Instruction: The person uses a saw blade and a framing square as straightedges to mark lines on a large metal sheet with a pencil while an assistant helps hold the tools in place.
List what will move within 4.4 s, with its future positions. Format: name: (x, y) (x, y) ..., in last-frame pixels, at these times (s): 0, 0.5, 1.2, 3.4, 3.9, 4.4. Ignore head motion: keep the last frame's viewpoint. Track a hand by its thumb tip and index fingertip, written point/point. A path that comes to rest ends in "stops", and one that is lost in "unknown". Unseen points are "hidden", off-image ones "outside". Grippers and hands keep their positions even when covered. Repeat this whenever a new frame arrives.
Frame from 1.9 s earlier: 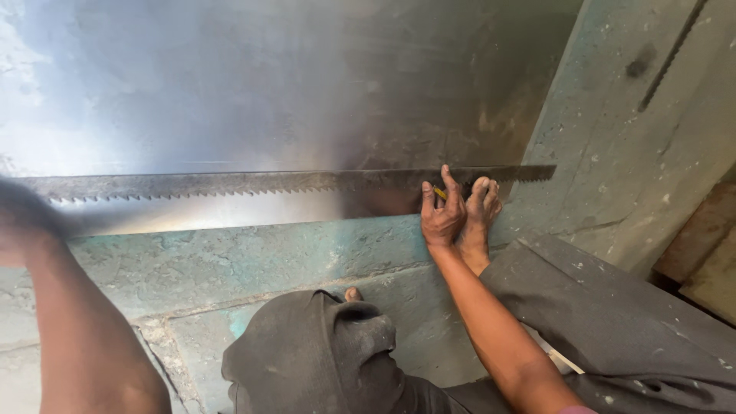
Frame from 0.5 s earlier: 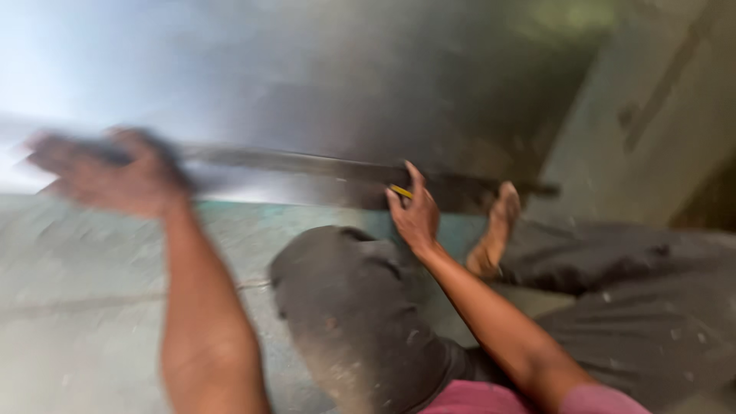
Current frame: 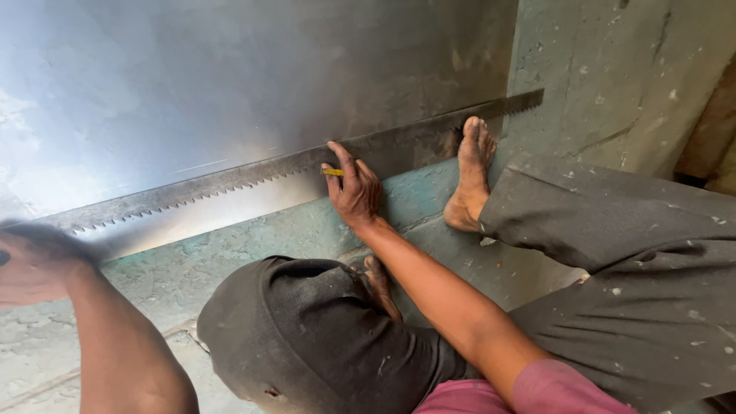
long wide saw blade: (184, 193) (145, 199) (50, 213) (209, 188) (209, 188) (176, 195)
yellow pencil: (333, 173) (337, 171) outside (453, 142) stops
right hand: (322, 163)/(331, 134) (330, 164)/(335, 140) outside (434, 141)/(452, 115) (435, 139)/(452, 114) (443, 134)/(459, 113)

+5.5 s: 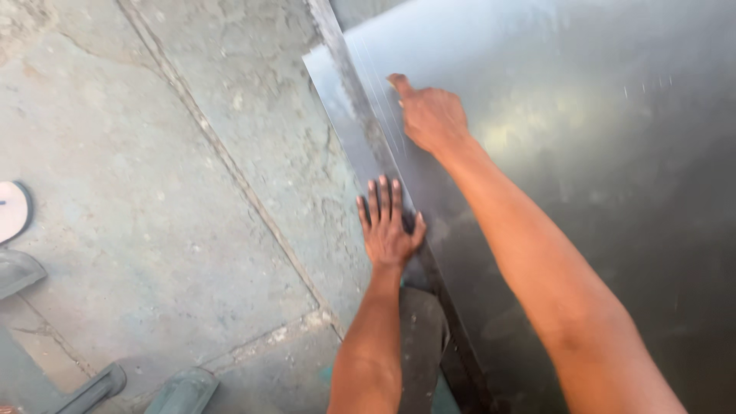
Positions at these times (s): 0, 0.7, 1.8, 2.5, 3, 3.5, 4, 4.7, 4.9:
long wide saw blade: (421, 253) (425, 273) outside outside outside outside outside outside outside
left hand: (420, 213)/(393, 179) (410, 204)/(391, 172) (423, 270)/(432, 253) (419, 296)/(427, 273) (426, 300)/(432, 280) (426, 300)/(435, 280) (439, 298)/(441, 279) (467, 373)/(462, 345) (380, 368)/(365, 351)
right hand: (406, 105)/(397, 77) (501, 402)/(491, 370) outside outside outside outside outside outside outside

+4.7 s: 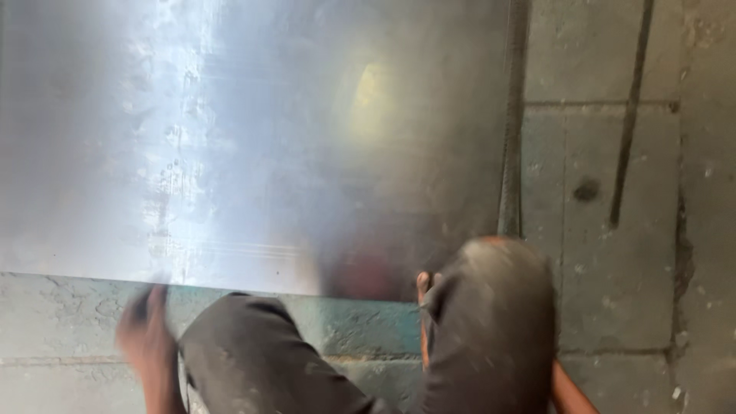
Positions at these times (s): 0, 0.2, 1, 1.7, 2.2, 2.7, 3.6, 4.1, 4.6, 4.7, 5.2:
long wide saw blade: (515, 75) (552, 60) (597, 53) stops
metal framing square: hidden hidden hidden hidden hidden hidden outside outside (204, 80) (199, 69) outside
left hand: (169, 288)/(161, 279) (210, 347)/(205, 350) (230, 205)/(216, 216) (227, 253)/(201, 270) outside (85, 126)/(79, 128) outside (35, 72)/(1, 75) (53, 73)/(15, 75) (58, 56)/(15, 52) outside
right hand: (513, 300)/(515, 304) (517, 234)/(526, 243) (473, 195)/(512, 149) (475, 188)/(513, 141) (443, 132)/(453, 117) outside outside outside (346, 32)/(351, 32) (402, 122)/(403, 126) (486, 161)/(499, 159)

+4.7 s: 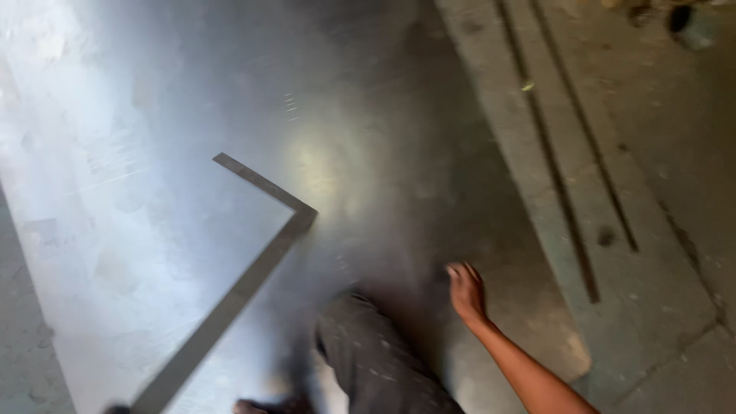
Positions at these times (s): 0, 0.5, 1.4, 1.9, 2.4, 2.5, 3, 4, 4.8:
yellow pencil: hidden hidden hidden (520, 225) (428, 107) (423, 102) (429, 100) (419, 96) (403, 105)
metal framing square: (239, 293) (281, 190) (370, 130) (370, 121) stops
left hand: (124, 370)/(83, 393) (221, 253)/(180, 266) (281, 158)/(267, 146) (283, 147)/(270, 133) (285, 150)/(271, 140) stops
right hand: (451, 267)/(448, 264) (521, 257)/(527, 248) (533, 198)/(552, 221) (521, 215)/(522, 217) (426, 108)/(426, 104) (422, 104)/(421, 98) (425, 102)/(425, 96) (415, 100)/(416, 93) (408, 105)/(408, 104)

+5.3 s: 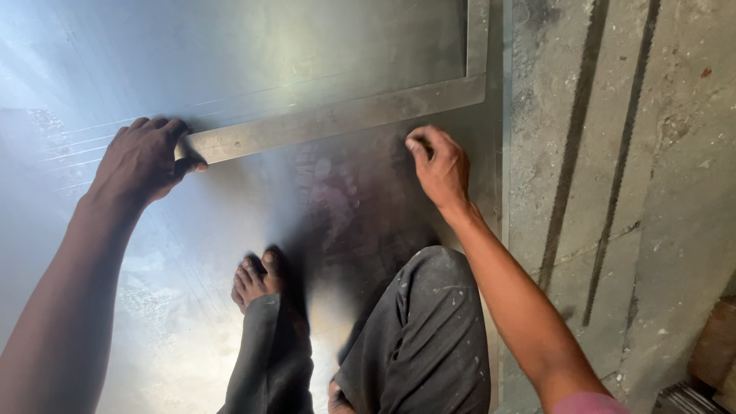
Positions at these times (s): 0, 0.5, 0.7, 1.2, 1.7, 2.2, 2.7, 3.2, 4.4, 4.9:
yellow pencil: (412, 143) (449, 123) (444, 127) (442, 128) (443, 127) (444, 124) (429, 131) (430, 127) (373, 149) (331, 169)
metal framing square: (345, 117) (348, 116) (347, 115) (345, 117) (344, 116) (345, 117) (344, 117) (342, 120) (253, 142) (176, 163)
left hand: (204, 166)/(188, 139) (205, 167)/(190, 141) (206, 168)/(191, 143) (203, 167)/(188, 142) (207, 168)/(189, 138) (205, 167)/(192, 143) (203, 169)/(189, 144) (203, 169)/(187, 145) (112, 206)/(87, 171) (72, 212)/(20, 180)
right hand: (412, 143)/(414, 141) (449, 122)/(458, 104) (445, 126)/(464, 98) (439, 125)/(459, 95) (441, 125)/(460, 93) (441, 124)/(446, 121) (421, 134)/(426, 121) (424, 130)/(426, 119) (374, 153)/(374, 151) (335, 171)/(332, 159)

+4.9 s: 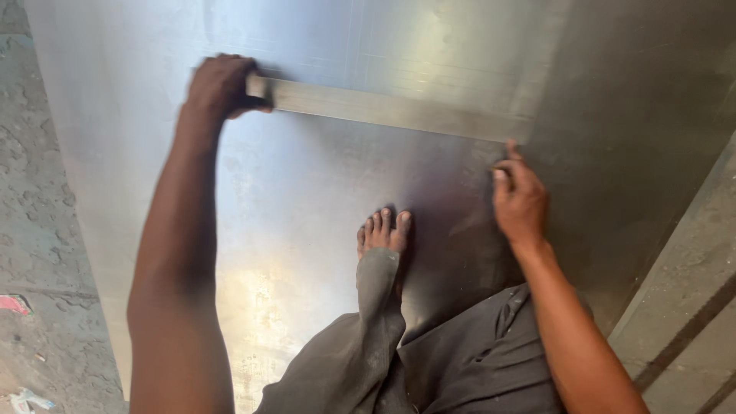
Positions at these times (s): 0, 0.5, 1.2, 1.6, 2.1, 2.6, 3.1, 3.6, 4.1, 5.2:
yellow pencil: (498, 169) (479, 169) (494, 179) (463, 149) (452, 149) (445, 143) (462, 202) (568, 206) (598, 174) (607, 172)
metal framing square: (374, 108) (345, 108) (310, 108) (311, 107) (300, 107) (310, 108) (348, 110) (496, 127) (507, 129) (504, 130)
left hand: (278, 114)/(258, 74) (283, 122)/(262, 80) (253, 121)/(237, 90) (256, 119)/(239, 92) (253, 119)/(234, 93) (254, 121)/(236, 88) (291, 122)/(271, 99) (467, 143)/(458, 110) stops
right hand: (502, 172)/(503, 161) (479, 172)/(476, 161) (482, 177)/(487, 165) (453, 148)/(457, 138) (444, 152)/(451, 143) (443, 147)/(447, 146) (461, 202)/(464, 202) (562, 209)/(569, 201) (587, 175)/(599, 166) (599, 173)/(606, 168)

